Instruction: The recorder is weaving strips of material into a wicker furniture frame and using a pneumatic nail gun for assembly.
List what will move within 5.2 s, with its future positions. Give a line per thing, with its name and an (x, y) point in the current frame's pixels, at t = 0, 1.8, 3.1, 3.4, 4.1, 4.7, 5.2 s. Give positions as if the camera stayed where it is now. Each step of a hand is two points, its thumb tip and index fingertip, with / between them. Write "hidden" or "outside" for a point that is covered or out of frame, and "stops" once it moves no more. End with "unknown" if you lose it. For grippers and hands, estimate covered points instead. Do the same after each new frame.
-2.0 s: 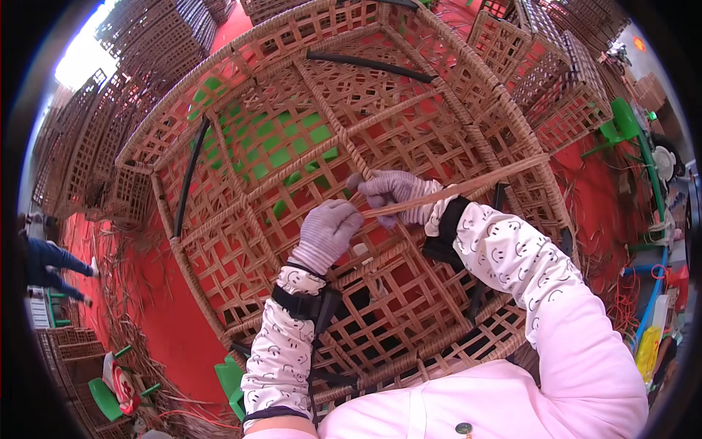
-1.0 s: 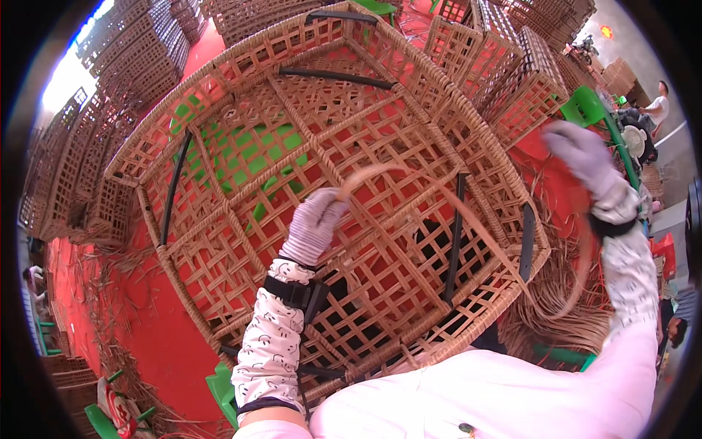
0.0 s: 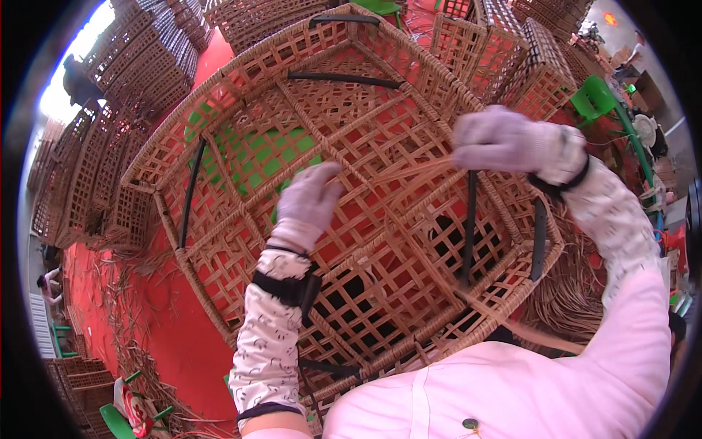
long flat tan wicker strip: (422, 171) (516, 222) hidden (533, 270) (397, 231) (349, 295) (334, 292)
left hand: (338, 185)/(337, 170) (403, 217)/(389, 213) (389, 224)/(385, 214) (379, 239)/(375, 231) (349, 261)/(348, 250) (312, 334)/(311, 324) (292, 326)/(291, 309)
right hand: (464, 160)/(483, 161) (658, 224)/(662, 211) (431, 244)/(452, 232) (632, 225)/(635, 224) (350, 227)/(347, 225) (368, 231)/(361, 225) (372, 228)/(378, 218)

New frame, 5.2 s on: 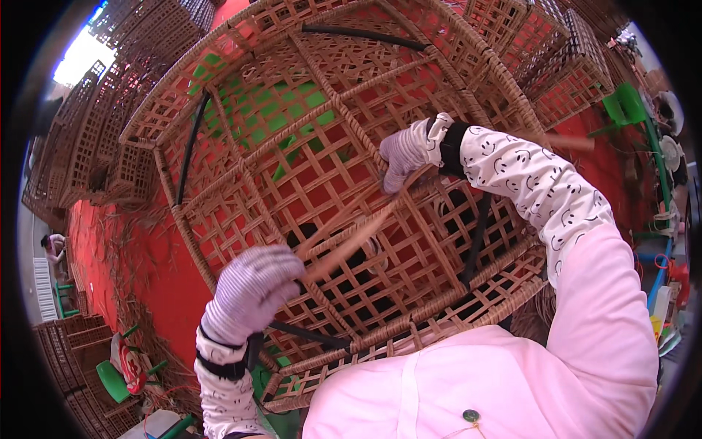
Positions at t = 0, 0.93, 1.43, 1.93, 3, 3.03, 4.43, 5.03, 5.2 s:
long flat tan wicker strip: (342, 251) (460, 247) (453, 148) (488, 207) (354, 167) (354, 168) (399, 183) (427, 207) (435, 215)
left hand: (293, 283)/(294, 265) (395, 233)/(396, 221) (370, 216)/(367, 209) (381, 185)/(383, 170) (334, 208)/(336, 210) (328, 210)/(328, 211) (349, 196)/(349, 204) (392, 186)/(380, 183) (429, 207)/(427, 189)
right hand: (393, 189)/(400, 179) (462, 171)/(457, 152) (382, 194)/(375, 193) (538, 241)/(556, 228) (388, 199)/(378, 191) (390, 199)/(381, 192) (406, 190)/(403, 183) (417, 198)/(427, 182) (450, 222)/(460, 208)

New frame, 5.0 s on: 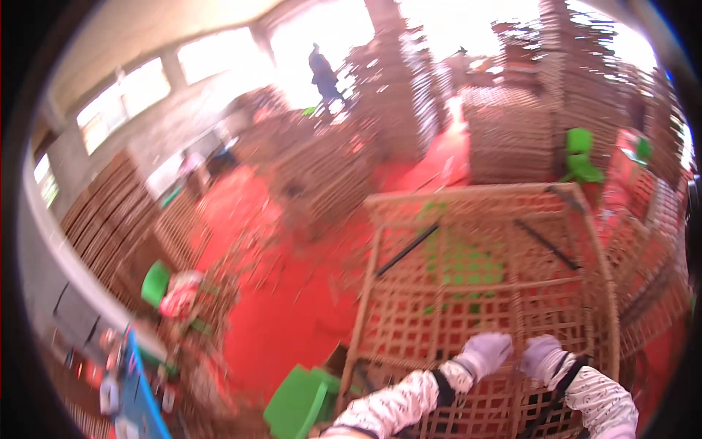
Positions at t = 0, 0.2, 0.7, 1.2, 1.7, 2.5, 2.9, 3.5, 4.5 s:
long flat tan wicker strip: (522, 374) (525, 380) (551, 408) (510, 421) (512, 420) outside (498, 436) (512, 428) (514, 427)
left hand: (510, 350)/(503, 346) (523, 375)/(528, 363) (516, 393)/(511, 391) (489, 395)/(493, 389) (482, 398)/(484, 392) (472, 422)/(480, 418) (491, 395)/(496, 383) (509, 395)/(511, 385) (508, 386)/(512, 379)
right hand: (519, 366)/(530, 359) (533, 385)/(542, 380) (607, 397)/(611, 390) (514, 379)/(519, 354) (502, 373)/(510, 362) (500, 380)/(509, 369) (503, 377)/(506, 367) (507, 383)/(510, 378) (544, 353)/(539, 357)

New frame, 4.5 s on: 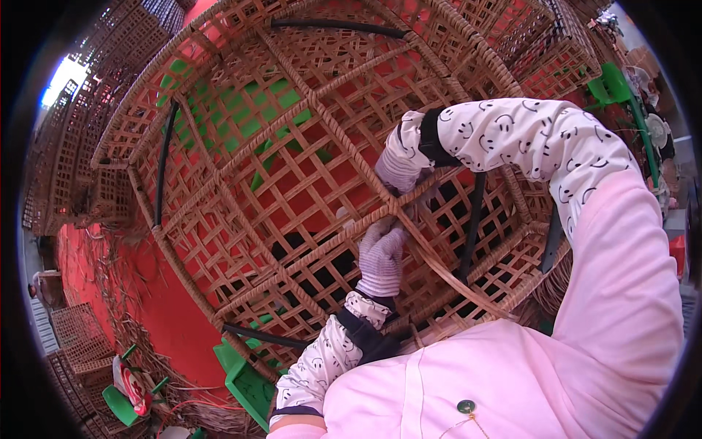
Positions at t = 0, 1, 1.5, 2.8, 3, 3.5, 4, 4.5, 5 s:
long flat tan wicker strip: (444, 273) (519, 226) (432, 229) (426, 266) (427, 263) (410, 222) (516, 236) (407, 262) (427, 267)
left hand: (397, 230)/(397, 213) (419, 251)/(419, 245) (398, 271)/(404, 263) (390, 282)/(387, 271) (391, 279)/(388, 267) (382, 250)/(379, 226) (423, 263)/(417, 254) (389, 287)/(383, 279) (395, 290)/(396, 278)
right hand: (417, 162)/(414, 169) (667, 226)/(669, 224) (405, 228)/(410, 208) (390, 235)/(383, 232) (386, 233)/(387, 232) (417, 196)/(433, 179) (656, 214)/(660, 217) (389, 238)/(388, 229) (389, 228)/(409, 219)

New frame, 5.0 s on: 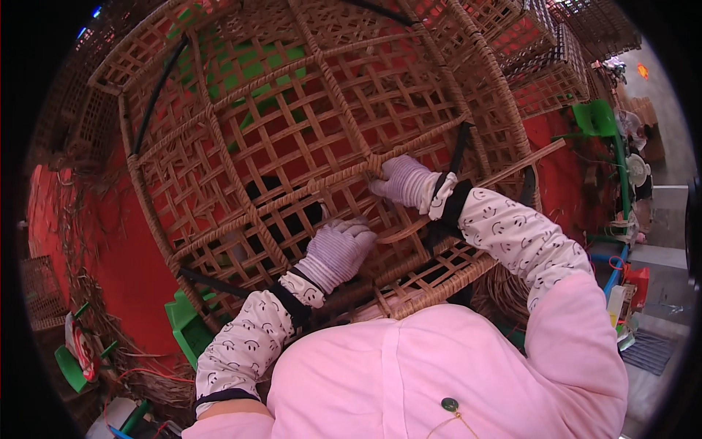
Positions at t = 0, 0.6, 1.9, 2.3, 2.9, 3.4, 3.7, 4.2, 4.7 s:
long flat tan wicker strip: (400, 234) (397, 248) (495, 281) (423, 227) (397, 235) (410, 218) (461, 234) (434, 240) (414, 235)
left hand: (367, 249)/(369, 237) (361, 260)/(368, 248) (413, 234)/(414, 217) (373, 254)/(371, 243) (366, 243)/(365, 235) (364, 246)/(367, 234) (396, 193)/(395, 174) (381, 240)/(381, 230) (370, 229)/(368, 219)
right hand: (369, 191)/(389, 188) (387, 181)/(394, 177) (554, 344)/(571, 332) (410, 175)/(409, 164) (375, 198)/(374, 194) (398, 199)/(411, 188) (460, 198)/(483, 214) (529, 194)/(524, 181) (372, 191)/(380, 193)

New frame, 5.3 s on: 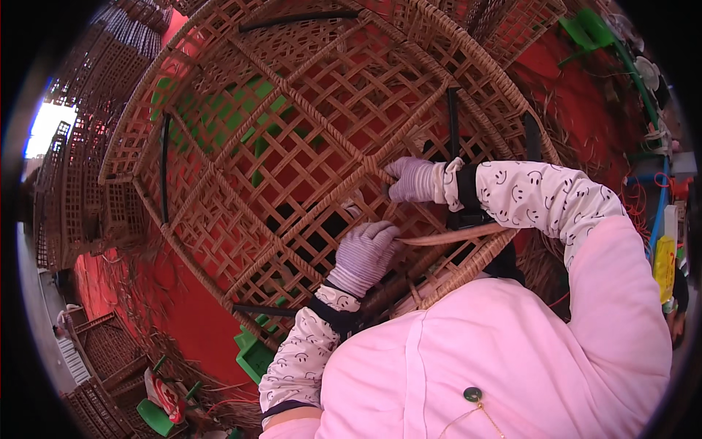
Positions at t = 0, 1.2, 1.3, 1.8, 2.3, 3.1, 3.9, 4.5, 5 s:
long flat tan wicker strip: (439, 238) (456, 226) (447, 239) (442, 239) (432, 220) (497, 238) (449, 235) (420, 203) (458, 233)
left hand: (397, 244)/(395, 233) (410, 246)/(410, 236) (412, 247)/(411, 238) (406, 241)/(406, 233) (396, 240)/(400, 228) (426, 249)/(423, 240) (411, 255)/(412, 245) (397, 249)/(389, 234) (414, 261)/(408, 252)
right hand: (392, 195)/(392, 186) (449, 153)/(445, 139) (409, 191)/(414, 176) (401, 206)/(398, 191) (414, 218)/(415, 200) (516, 137)/(499, 128) (414, 223)/(407, 222) (434, 201)/(444, 181) (450, 175)/(446, 174)

